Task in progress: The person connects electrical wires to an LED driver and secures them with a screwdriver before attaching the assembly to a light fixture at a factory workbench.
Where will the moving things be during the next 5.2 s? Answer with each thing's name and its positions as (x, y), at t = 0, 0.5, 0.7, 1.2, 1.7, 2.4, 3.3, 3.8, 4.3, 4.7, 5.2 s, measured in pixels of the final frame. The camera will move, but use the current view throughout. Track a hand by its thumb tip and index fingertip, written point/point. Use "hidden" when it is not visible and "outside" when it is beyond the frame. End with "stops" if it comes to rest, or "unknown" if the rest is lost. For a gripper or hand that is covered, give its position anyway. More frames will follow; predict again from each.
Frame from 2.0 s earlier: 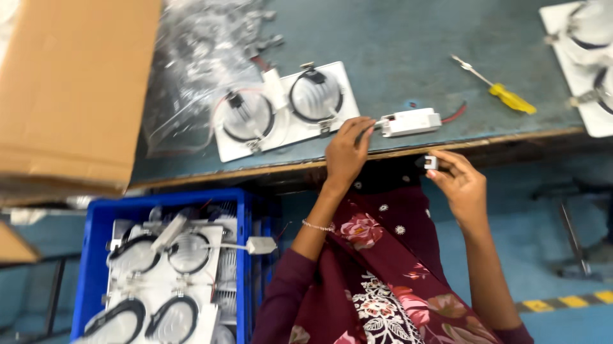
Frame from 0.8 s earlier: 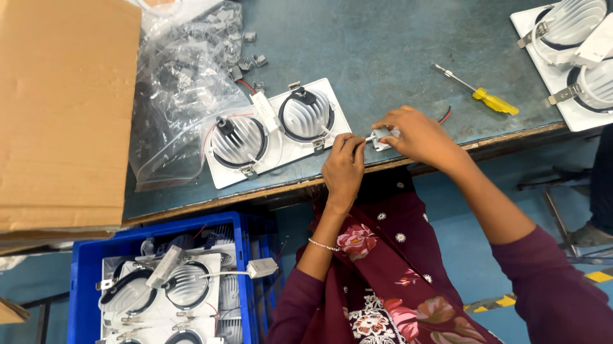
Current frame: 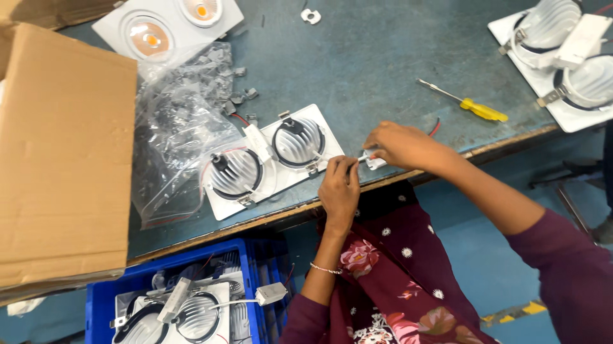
white LED driver with red and black wires: (385, 156) (382, 159) (381, 158) (388, 141) (385, 147) (388, 144) (384, 143) (385, 141) (242, 110) (248, 127) (248, 127)
left hand: (356, 164)/(353, 161) (358, 166)/(355, 163) (358, 165)/(356, 162) (371, 163)/(362, 148) (371, 160)/(366, 149) (370, 157)/(365, 146) (367, 156)/(363, 143) (370, 159)/(360, 149) (268, 139)/(266, 132) (269, 155)/(256, 158) outside
right hand: (375, 159)/(367, 148) (375, 159)/(369, 149) (372, 157)/(368, 148) (377, 168)/(370, 160) (375, 159)/(377, 144) (376, 157)/(378, 142) (377, 156)/(376, 140) (428, 112)/(431, 105) (415, 115)/(419, 112) (420, 121)/(423, 118) (421, 123)/(425, 121)

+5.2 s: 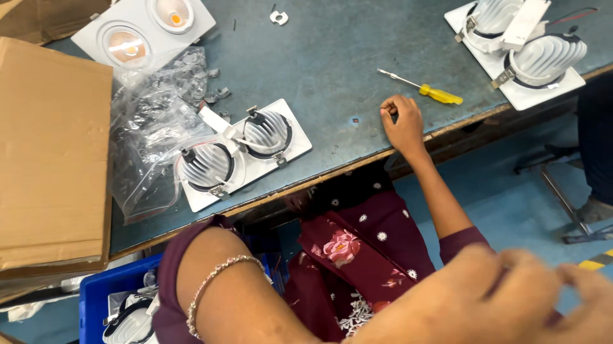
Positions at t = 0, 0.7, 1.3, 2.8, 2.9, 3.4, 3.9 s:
white LED driver with red and black wires: (216, 122) (216, 122) (216, 122) (234, 133) (261, 142) (456, 68) (487, 32)
white twin downlight fixture: (243, 156) (243, 156) (243, 156) (264, 163) (292, 171) (439, 111) (467, 74)
white twin downlight fixture: (517, 50) (517, 50) (524, 18) (549, 17) stops
yellow-handled screwdriver: (424, 89) (424, 89) (424, 89) (326, 133) (362, 156) (483, 162) (504, 123)
left hand: (514, 294)/(571, 277) (334, 197)/(338, 161) (191, 209)/(174, 207) (204, 199)/(199, 191) (227, 198)/(223, 186) (365, 105)/(361, 87) (271, 151)/(268, 140)
right hand: (381, 112)/(384, 110) (458, 95)/(468, 81) (520, 32)/(557, 5) (318, 141)/(325, 141) (351, 162)/(348, 156) (458, 158)/(472, 140) (490, 114)/(490, 128)

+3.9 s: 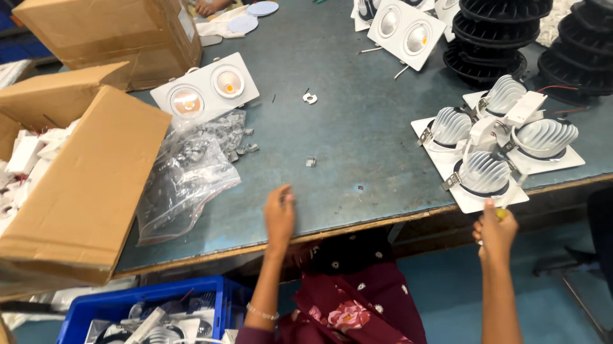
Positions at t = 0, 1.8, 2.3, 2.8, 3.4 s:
white LED driver with red and black wires: (483, 132) hidden hidden (471, 126) (471, 126)
white twin downlight fixture: (467, 162) hidden (460, 152) stops
yellow-handled screwdriver: (503, 211) hidden (374, 134) (368, 147) (371, 173)
white twin downlight fixture with loose leads: (405, 33) hidden (360, 110) (354, 119) (352, 138)
left hand: (290, 195)/(289, 186) (265, 194)/(267, 190) (288, 190)/(284, 181) (300, 144)/(297, 138) (354, 154)/(353, 154)

